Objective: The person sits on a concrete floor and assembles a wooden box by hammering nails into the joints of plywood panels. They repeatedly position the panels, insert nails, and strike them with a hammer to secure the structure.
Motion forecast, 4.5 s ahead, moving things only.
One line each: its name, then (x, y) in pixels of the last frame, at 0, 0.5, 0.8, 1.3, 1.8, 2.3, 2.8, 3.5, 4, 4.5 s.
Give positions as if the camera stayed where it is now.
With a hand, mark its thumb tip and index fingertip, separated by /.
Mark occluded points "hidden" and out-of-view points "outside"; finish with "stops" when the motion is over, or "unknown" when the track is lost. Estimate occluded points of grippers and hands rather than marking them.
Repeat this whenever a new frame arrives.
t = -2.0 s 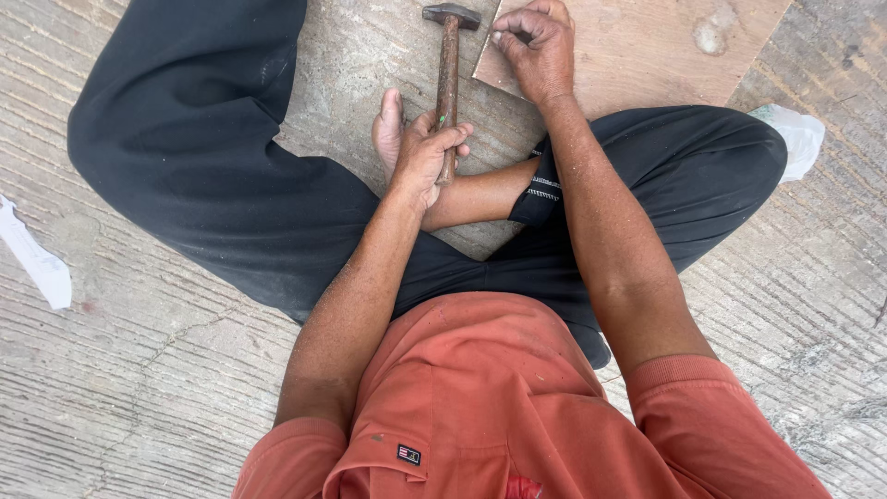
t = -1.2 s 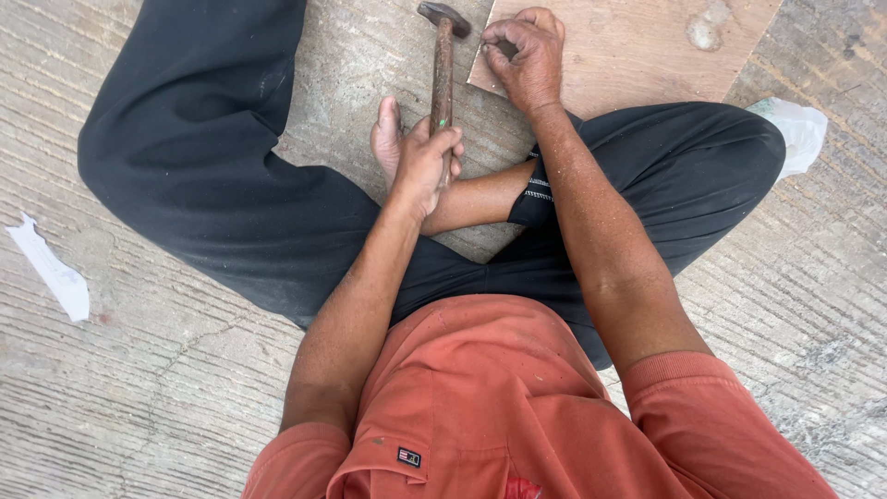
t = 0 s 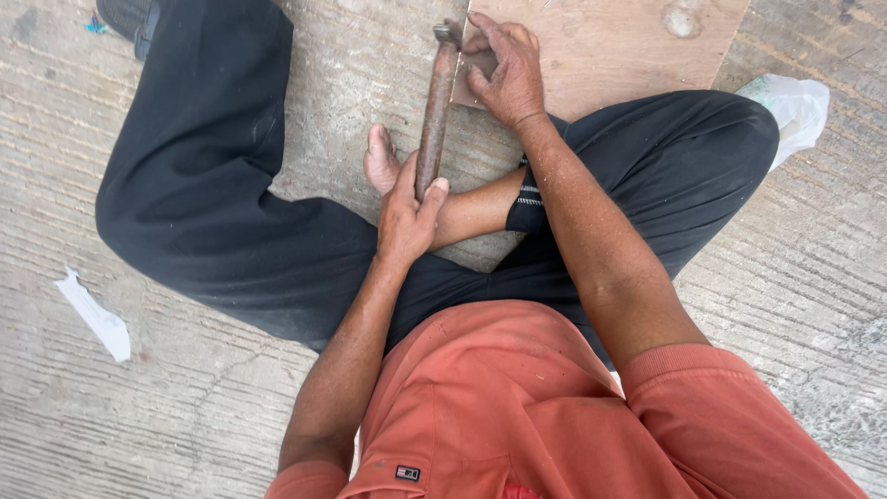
wooden-handled hammer: (437, 105) (441, 98) (439, 119) (436, 105) (425, 105) (445, 120) (451, 118) (453, 117) (447, 118) (439, 116)
small metal nail: hidden (550, 1) (550, 1) (550, 1) (550, 1) (550, 1) (553, 6) (540, 6) (517, 39) (512, 7)
left hand: (440, 182)/(419, 147) (442, 169)/(422, 140) (444, 181)/(425, 152) (443, 171)/(430, 155) (438, 184)/(412, 151) (445, 184)/(429, 160) (454, 185)/(439, 172) (461, 185)/(439, 170) (459, 181)/(448, 176) (452, 182)/(443, 177)
right hand: (479, 70)/(472, 16) (500, 51)/(487, 3) (502, 47)/(486, 2) (504, 51)/(488, 4) (503, 56)/(485, 6) (506, 46)/(489, 2) (558, 11)/outside (553, 9)/(556, 0) (524, 46)/(518, 39) (513, 8)/(511, 3)

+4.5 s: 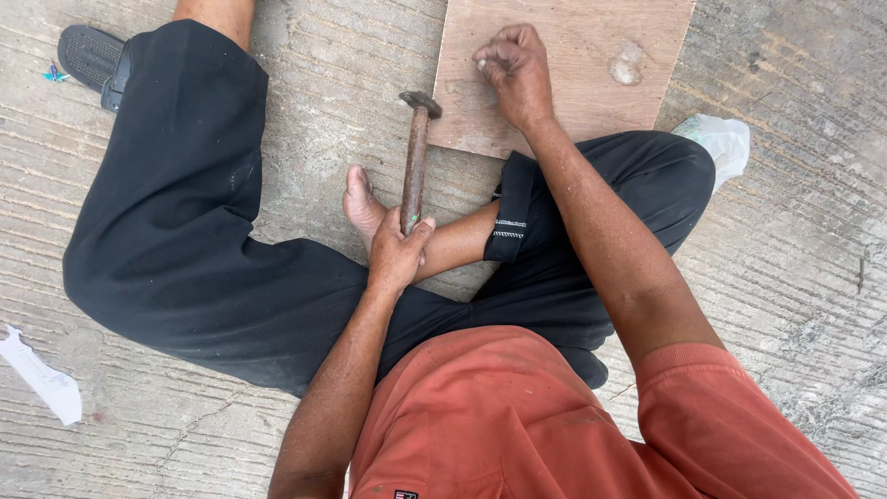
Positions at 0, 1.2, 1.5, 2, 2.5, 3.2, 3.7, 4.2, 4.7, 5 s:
wooden-handled hammer: (416, 158) (414, 135) (422, 108) (423, 105) (428, 104) (398, 84) (404, 131) (414, 108) (377, 94) (345, 86)
small metal nail: (478, 61) (439, 59) (444, 55) (446, 58) hidden hidden hidden hidden hidden hidden
left hand: (431, 219)/(421, 214) (426, 204)/(403, 179) (429, 175)/(409, 157) (428, 174)/(406, 151) (428, 173)/(405, 145) (415, 176)/(395, 152) (425, 176)/(403, 147) (423, 169)/(405, 157) (390, 152)/(373, 148) (364, 140)/(344, 130)
right hand: (479, 61)/(477, 57) (441, 64)/(439, 50) (446, 63)/(445, 27) (445, 65)/(445, 26) (480, 59)/(475, 3) (483, 58)/(476, 2) (487, 57)/(481, 1) (489, 56)/outside (483, 61)/(482, 1) (503, 80)/(505, 36)

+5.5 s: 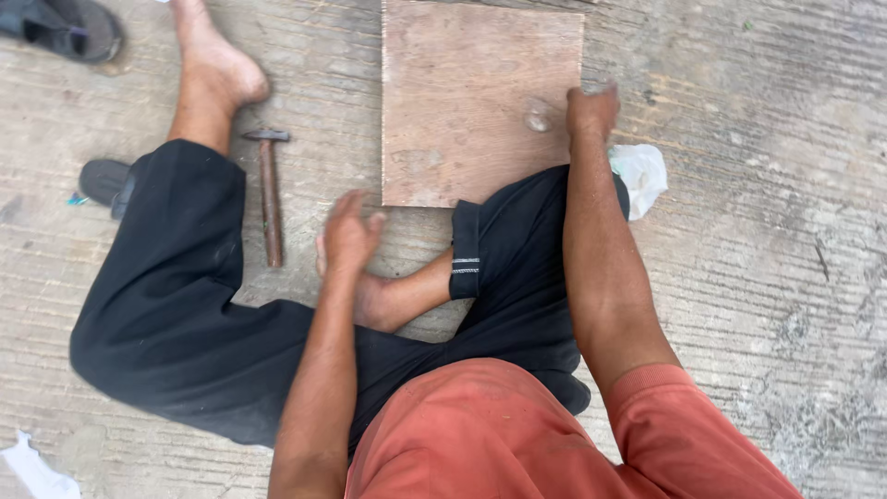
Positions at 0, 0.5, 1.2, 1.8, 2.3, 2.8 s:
square plywood box panel: (481, 105) (457, 114) (416, 113) (435, 139) (449, 140) (438, 124)
left hand: (376, 216)/(357, 190) (414, 231)/(378, 201) (337, 128)/(306, 93) (384, 207)/(375, 206) (400, 194)/(384, 193) (400, 184)/(383, 172)
right hand: (568, 94)/(614, 80) (537, 81)/(584, 53) (636, 174)/(645, 150) (562, 212)/(551, 207) (622, 119)/(628, 93) (402, 105)/(405, 69)

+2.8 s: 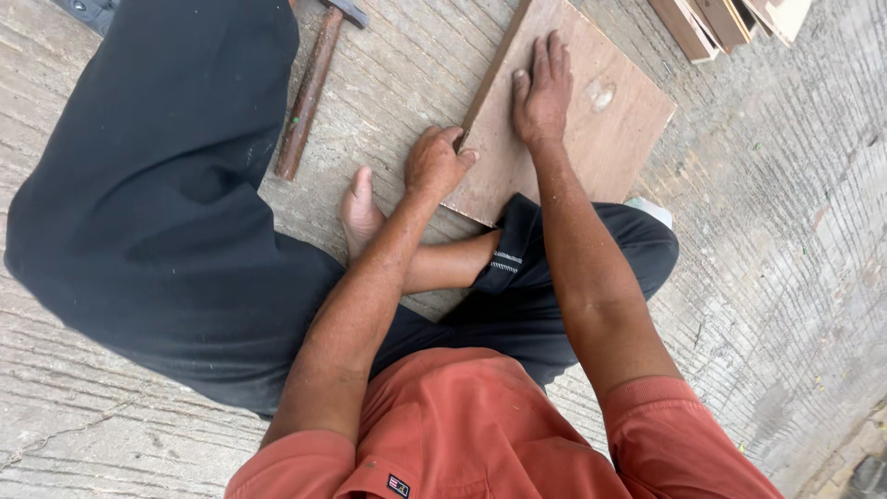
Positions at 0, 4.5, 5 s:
square plywood box panel: (561, 118) (531, 115) (526, 114)
left hand: (480, 153)/(461, 128) (454, 174)/(444, 175) (455, 174)/(445, 172)

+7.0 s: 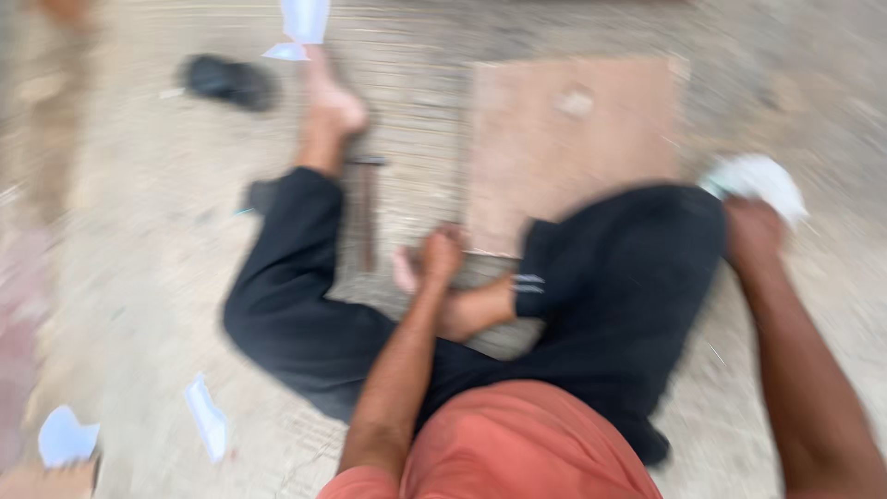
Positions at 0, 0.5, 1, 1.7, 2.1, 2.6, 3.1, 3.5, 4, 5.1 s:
wooden-handled hammer: (367, 211) (367, 211) (367, 211) (360, 195) (366, 200) (385, 190) (388, 185) stops
small metal nail: hidden hidden (645, 127) (550, 146) (549, 166) stops
small metal nail: hidden hidden hidden hidden (552, 135) (513, 152) (480, 161) (483, 150) (475, 138) (471, 147)
left hand: (463, 223)/(458, 222) (386, 220)/(384, 217) (386, 214)/(379, 212) (369, 218)/(356, 211) (377, 234)/(364, 225) (405, 200)/(396, 201) (409, 194)/(394, 195) (414, 196)/(402, 198) stops
right hand: (710, 207)/(719, 207) (678, 208)/(688, 205) (656, 135)/(663, 126) (558, 139)/(562, 137) (554, 136)/(555, 130) (503, 158)/(502, 155) (479, 158)/(478, 155) (481, 150)/(480, 144) (479, 140)/(474, 130) (473, 148)/(473, 143)

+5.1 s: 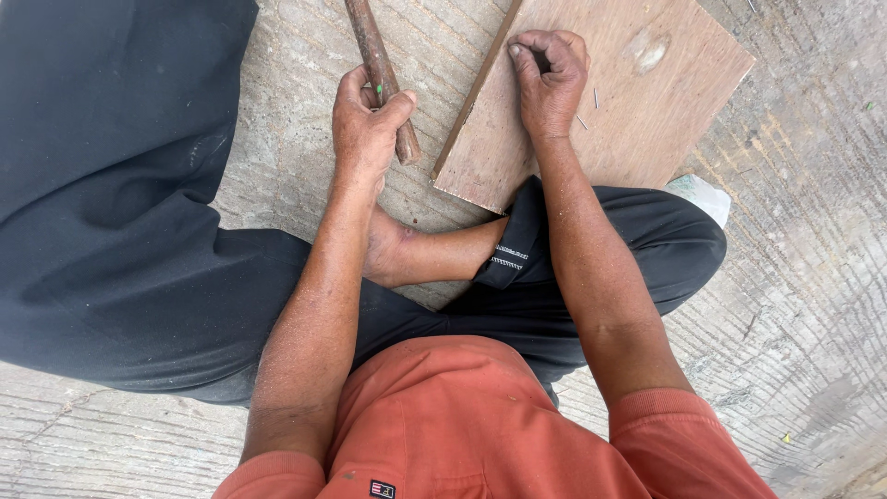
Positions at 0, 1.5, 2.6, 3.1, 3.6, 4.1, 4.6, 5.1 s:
wooden-handled hammer: (370, 44) (375, 37) (475, 87) (495, 92) (505, 88) (501, 101) (510, 99) (493, 91)
left hand: (411, 94)/(379, 64) (456, 84)/(440, 13) (467, 175)/(440, 113) (477, 162)/(452, 113) (487, 162)/(458, 110) (479, 164)/(458, 108) (481, 165)/(464, 116) (471, 183)/(449, 130)
right hand: (514, 48)/(520, 42) (512, 47)/(518, 39) (511, 49)/(537, 11) (508, 53)/(540, 8) (519, 58)/(559, 4) (542, 49)/outside (541, 46)/outside (543, 55)/outside

